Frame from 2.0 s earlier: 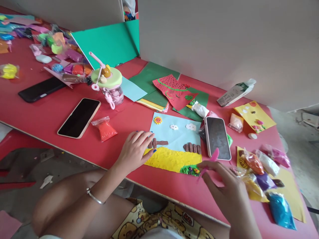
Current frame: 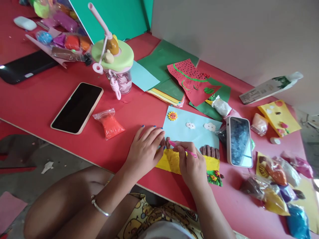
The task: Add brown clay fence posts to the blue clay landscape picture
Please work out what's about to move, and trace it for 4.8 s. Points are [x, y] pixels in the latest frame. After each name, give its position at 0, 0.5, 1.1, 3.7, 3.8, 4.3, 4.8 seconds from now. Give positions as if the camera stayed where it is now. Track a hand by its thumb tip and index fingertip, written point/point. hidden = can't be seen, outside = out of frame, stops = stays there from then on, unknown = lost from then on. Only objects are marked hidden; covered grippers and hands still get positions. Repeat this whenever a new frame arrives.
pink plastic clay knife: [181, 149] [181, 149] [182, 152] [242, 187] stops
bag of brown clay: [253, 187] [253, 187] [253, 187] [271, 193] [277, 194] [236, 194] [237, 207]
left hand: [162, 145]/[168, 135] [162, 146]/[168, 135] [162, 146]/[167, 135] outside [218, 175]/[237, 178] [221, 195]/[232, 191] [230, 205]/[241, 202]
right hand: [179, 146]/[174, 148] [179, 147]/[174, 148] [181, 148]/[175, 150] [268, 189]/[262, 185] [279, 195]/[270, 191] [247, 204]/[244, 208] [226, 200]/[229, 201]

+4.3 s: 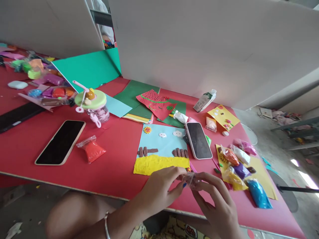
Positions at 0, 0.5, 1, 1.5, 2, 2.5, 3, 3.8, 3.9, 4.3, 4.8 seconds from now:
bag of brown clay: [191, 180] [197, 191] [191, 187] [197, 188] [216, 182] [218, 176] [218, 172] [214, 169] stops
small piece of brown clay: hidden hidden hidden hidden [155, 151] [152, 143] [149, 146] [154, 146] [155, 146] [157, 146] [158, 150]
left hand: [182, 184]/[188, 178] [188, 189]/[195, 185] [185, 187]/[186, 185] [190, 191]/[192, 184] [161, 151]/[162, 150] [156, 144]/[156, 139] [154, 145]/[153, 148] [156, 149]/[163, 137] [156, 150]/[165, 138] [155, 147]/[159, 142] [154, 148]/[159, 147]
right hand: [199, 185]/[195, 187] [192, 190]/[194, 190] [189, 188]/[190, 190] [195, 184]/[198, 190] [211, 181]/[218, 185] [211, 173]/[218, 177] [215, 177]/[223, 166] [157, 148]/[150, 149] [158, 147]/[154, 146] [159, 146]/[156, 143] [159, 147]/[151, 146]

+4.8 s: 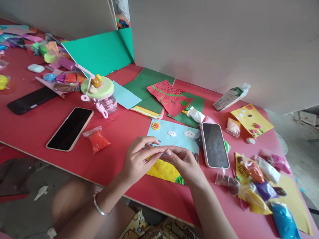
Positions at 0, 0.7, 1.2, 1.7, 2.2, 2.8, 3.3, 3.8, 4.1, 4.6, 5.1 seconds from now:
small piece of brown clay: [163, 152] hidden hidden [169, 155] [165, 154] hidden hidden [166, 151] [164, 148] stops
left hand: [160, 150]/[166, 149] [198, 212]/[194, 161] [195, 218]/[202, 171] [168, 155]/[174, 151] [163, 152]/[172, 149] [165, 152]/[172, 147] [164, 154]/[173, 150] [163, 151]/[170, 147] [163, 150]/[164, 143] stops
right hand: [166, 151]/[157, 146] [202, 141]/[176, 127] [197, 140]/[171, 127] [182, 139]/[162, 139] [164, 153]/[156, 155] [162, 155]/[158, 155] [161, 160]/[156, 156] [166, 153]/[162, 150] [166, 150]/[164, 147] stops

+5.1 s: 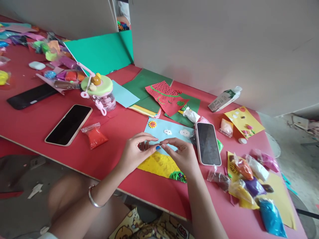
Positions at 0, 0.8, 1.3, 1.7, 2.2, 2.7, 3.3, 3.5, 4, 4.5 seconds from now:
small piece of brown clay: [159, 144] [159, 145] [148, 145] [147, 146] [147, 146] [151, 148] [152, 148] [151, 147] hidden hidden
left hand: [159, 145]/[158, 142] [155, 146]/[156, 147] [140, 139]/[144, 138] [140, 142]/[144, 140] [142, 151]/[147, 147] [140, 148]/[150, 148] [143, 150]/[151, 143] [144, 149]/[150, 139] [143, 152]/[152, 144] [144, 150]/[151, 143]
right hand: [161, 145]/[161, 144] [163, 144]/[162, 144] [156, 147]/[151, 153] [155, 145]/[151, 152] [154, 145]/[150, 151] [161, 159]/[153, 144] [153, 166]/[150, 148] [151, 163]/[150, 145] [159, 166]/[159, 149] [206, 184]/[204, 179]

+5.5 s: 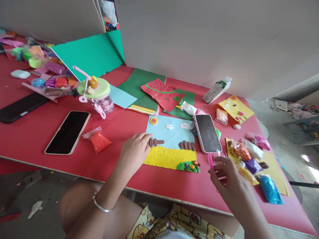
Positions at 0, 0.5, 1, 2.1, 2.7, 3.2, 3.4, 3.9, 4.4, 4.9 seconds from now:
pink plastic clay knife: [211, 163] [175, 138] [167, 137] [162, 140] [163, 142] [165, 144] [166, 144] [179, 144] [204, 166] [204, 166]
left hand: [144, 143]/[152, 136] [147, 145]/[156, 137] [143, 146]/[150, 138] [144, 145]/[151, 137] [145, 145]/[151, 137] [145, 146]/[151, 137] [145, 145]/[151, 137] [145, 147]/[154, 138] [137, 131]/[143, 123] [173, 157]/[181, 153]
right hand: [212, 170]/[212, 165] [179, 147]/[173, 137] [168, 137]/[163, 139] [161, 138]/[160, 146] [161, 139]/[160, 147] [161, 139]/[161, 149] [161, 139]/[161, 150] [175, 139]/[168, 145] [212, 170]/[198, 162] [234, 170]/[238, 157]

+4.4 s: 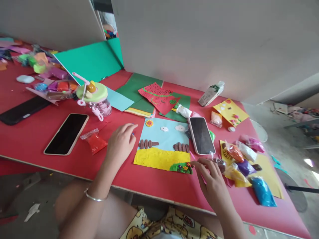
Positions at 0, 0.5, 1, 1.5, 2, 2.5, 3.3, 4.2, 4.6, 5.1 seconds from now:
bag of brown clay: [219, 164] [219, 164] [219, 165] [222, 170] [222, 166] [222, 167] [221, 166] stops
left hand: [132, 134]/[138, 125] [165, 158]/[173, 155] [216, 167]/[222, 166] [227, 175]/[225, 169] [214, 169]/[217, 165] [153, 158]/[150, 149] [156, 157]/[149, 148] [154, 158]/[152, 147] stops
right hand: [203, 172]/[190, 163] [225, 172]/[228, 159] [226, 172]/[224, 165] [225, 174]/[225, 167] [227, 170]/[232, 166] [228, 170]/[233, 167] [225, 169]/[230, 167] stops

